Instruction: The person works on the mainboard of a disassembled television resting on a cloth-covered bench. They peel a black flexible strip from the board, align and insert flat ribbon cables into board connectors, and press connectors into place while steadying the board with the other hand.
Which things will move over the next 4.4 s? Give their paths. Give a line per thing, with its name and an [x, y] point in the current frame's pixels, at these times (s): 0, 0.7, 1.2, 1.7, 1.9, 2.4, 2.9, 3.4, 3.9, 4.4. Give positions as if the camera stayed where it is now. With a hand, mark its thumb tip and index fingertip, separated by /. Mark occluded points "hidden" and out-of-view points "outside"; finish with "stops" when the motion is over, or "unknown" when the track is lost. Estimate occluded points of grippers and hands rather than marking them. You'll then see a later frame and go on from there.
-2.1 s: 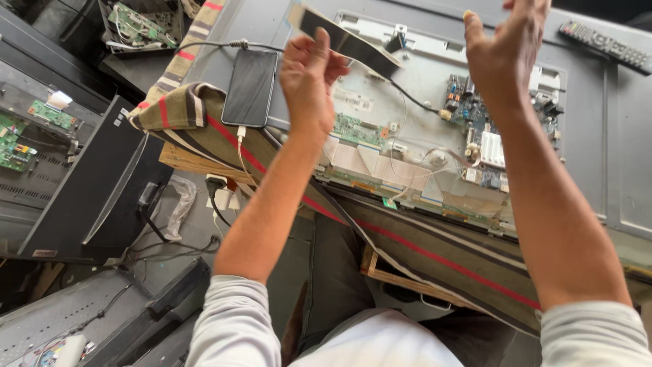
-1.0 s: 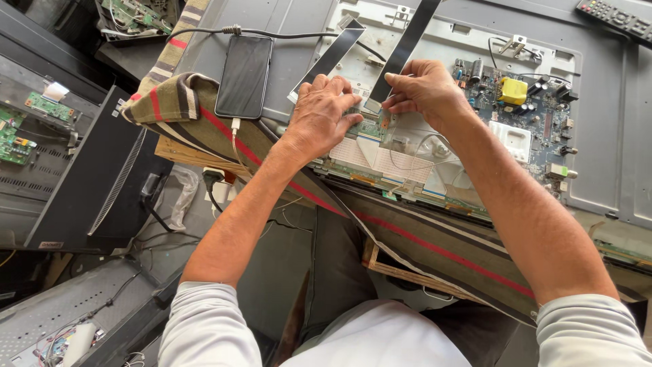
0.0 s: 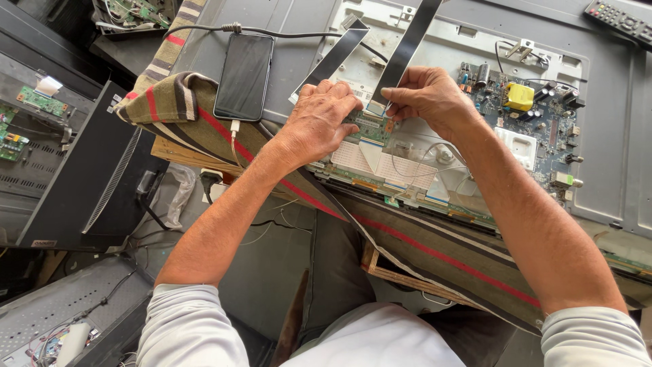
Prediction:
long black flat ribbon cable with white underside: [407, 48] [406, 49] [407, 49] [405, 49] [405, 49] [402, 50] [403, 48] [402, 45] [402, 43] [425, 19]
left hand: [357, 132]/[360, 109] [358, 131]/[361, 109] [359, 131]/[362, 109] [358, 131]/[362, 109] [358, 131]/[364, 109] [359, 130]/[365, 106] [360, 132]/[364, 109] [358, 131]/[364, 109] [381, 64]/[373, 41] outside
right hand: [386, 90]/[388, 93] [384, 102]/[391, 109] [384, 105]/[391, 111] [381, 106]/[388, 112] [381, 107]/[389, 113] [380, 108]/[391, 115] [375, 117]/[389, 122] [376, 108]/[385, 117] [421, 40]/[414, 51] [489, 23]/outside

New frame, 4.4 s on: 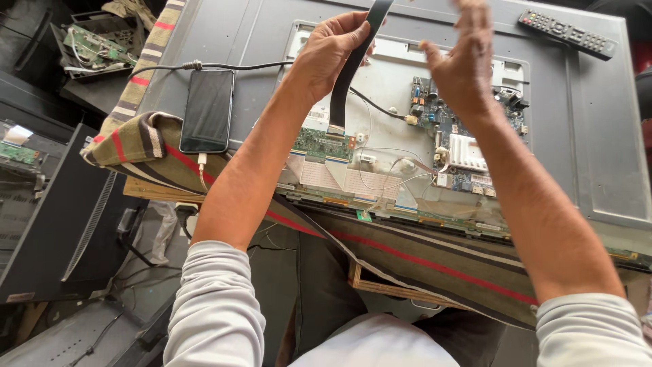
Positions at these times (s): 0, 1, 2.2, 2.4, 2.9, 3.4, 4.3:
long black flat ribbon cable with white underside: [365, 43] [378, 38] [386, 35] [385, 29] [349, 34] [361, 79] [358, 95]
left hand: [369, 26]/[380, 22] [371, 42]/[369, 40] [365, 56]/[374, 34] [354, 78]/[364, 41] [344, 97]/[344, 91] [341, 95]/[347, 91] [351, 71]/[339, 98]
right hand: [424, 41]/outside [404, 89]/[395, 95] [425, 97]/[420, 78] [427, 82]/[429, 65] [392, 41]/[406, 32] [391, 80]/[388, 75] [378, 134]/[348, 113]

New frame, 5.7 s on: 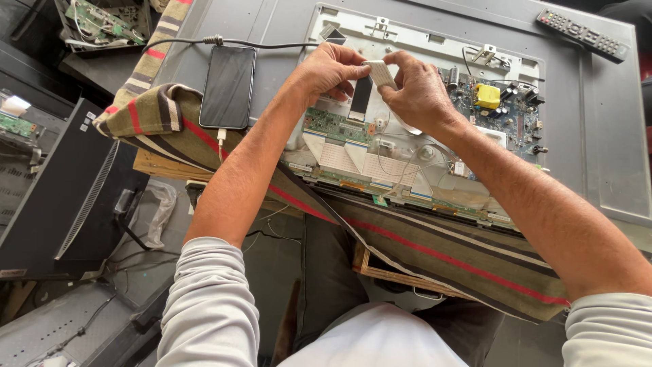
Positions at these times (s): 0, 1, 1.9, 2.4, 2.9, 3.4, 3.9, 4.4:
long black flat ribbon cable with white underside: [381, 75] [360, 96] [359, 96] [361, 101] [375, 108] [395, 115] [416, 121] [406, 113]
left hand: [370, 68]/[369, 67] [363, 68]/[363, 74] [363, 74]/[366, 75] [364, 87]/[368, 82] [362, 89]/[364, 86] [364, 105]/[372, 99] [365, 109]/[373, 101] [414, 90]/[386, 97]
right hand: [382, 89]/[387, 64] [377, 89]/[367, 76] [376, 82]/[375, 81] [380, 109]/[364, 87] [398, 119]/[396, 114] [416, 120]/[418, 115] [452, 136]/[452, 133] [435, 123]/[427, 116]

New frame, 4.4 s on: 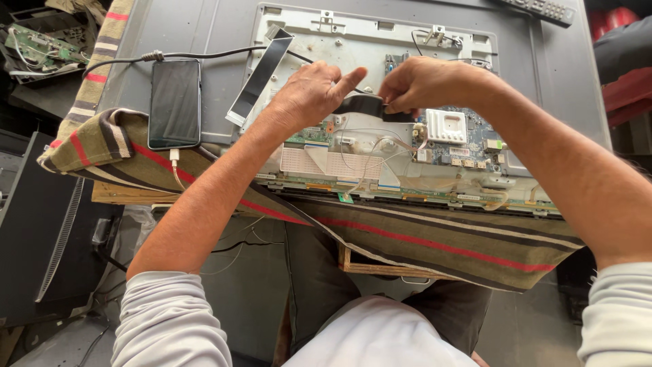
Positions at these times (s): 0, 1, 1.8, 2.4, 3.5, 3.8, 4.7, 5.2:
long black flat ribbon cable with white underside: [359, 104] [312, 90] [353, 118] [355, 122] [349, 122] [343, 121] [355, 112] [355, 113]
left hand: [361, 80]/[338, 91] [391, 104]/[384, 92] [408, 102]/[399, 112] [408, 104]/[401, 114] [408, 108]/[400, 116] [407, 111]/[398, 115] [407, 109]/[397, 115] [411, 109]/[401, 111]
right hand: [389, 111]/[382, 104] [412, 104]/[409, 96] [439, 101]/[438, 98] stops

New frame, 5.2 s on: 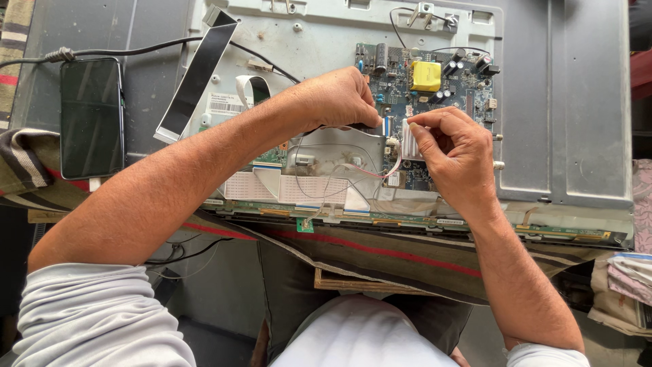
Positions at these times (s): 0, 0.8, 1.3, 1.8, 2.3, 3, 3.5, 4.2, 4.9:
long black flat ribbon cable with white underside: [314, 129] [323, 127] [325, 125] [322, 129] [320, 126] [317, 127] [264, 86] [266, 90] [267, 95]

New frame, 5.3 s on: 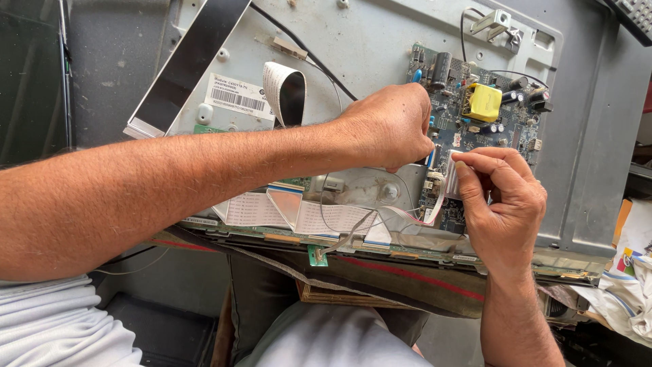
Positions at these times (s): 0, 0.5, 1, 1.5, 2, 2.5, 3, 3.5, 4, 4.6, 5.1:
left hand: [423, 151]/[406, 157] [420, 150]/[411, 155] [429, 152]/[416, 155] [429, 156]/[415, 154] [431, 153]/[412, 160] [435, 150]/[411, 148] [424, 160]/[397, 169] [417, 151]/[405, 151] [419, 154]/[409, 151] [421, 154]/[415, 152] [420, 156]/[408, 148]
right hand: [460, 164]/[458, 155] [461, 165]/[459, 156] [459, 167]/[457, 157] [454, 170]/[454, 158] [450, 170]/[448, 152] [455, 181]/[438, 159] [460, 187]/[439, 160] [458, 166]/[445, 153] [439, 144]/[435, 137] [436, 154]/[427, 147] [423, 156]/[417, 142]

